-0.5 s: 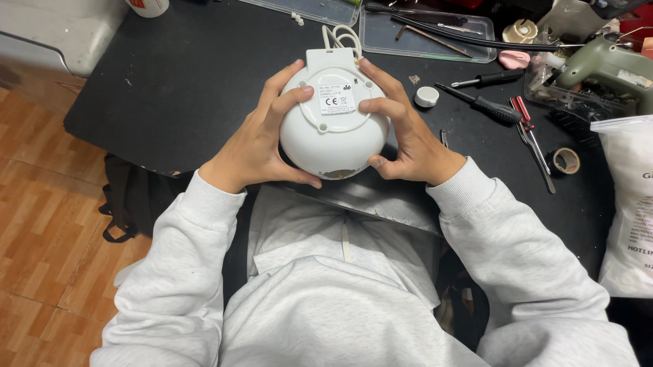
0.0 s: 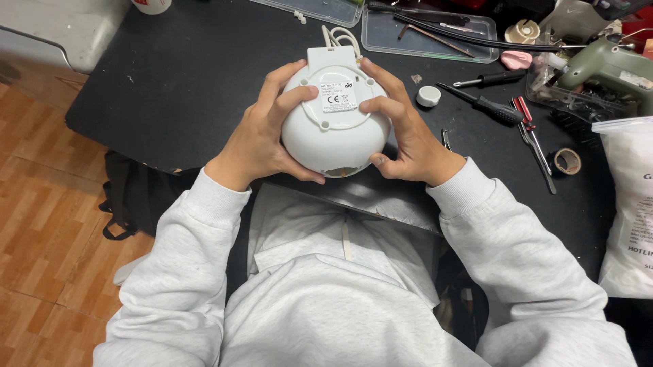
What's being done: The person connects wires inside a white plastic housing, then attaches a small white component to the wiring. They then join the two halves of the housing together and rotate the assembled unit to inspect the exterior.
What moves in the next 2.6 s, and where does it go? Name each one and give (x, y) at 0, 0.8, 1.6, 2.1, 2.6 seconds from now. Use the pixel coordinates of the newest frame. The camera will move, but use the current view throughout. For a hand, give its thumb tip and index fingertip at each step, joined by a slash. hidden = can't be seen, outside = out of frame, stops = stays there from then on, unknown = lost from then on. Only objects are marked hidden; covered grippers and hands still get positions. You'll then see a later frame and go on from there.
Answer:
left hand: (326, 186)/(313, 92) (321, 172)/(314, 92) (325, 175)/(315, 91) (323, 178)/(315, 94) (322, 188)/(312, 88)
right hand: (370, 155)/(361, 107) (361, 167)/(362, 109) (366, 162)/(365, 107) (376, 152)/(365, 109) (374, 153)/(364, 104)

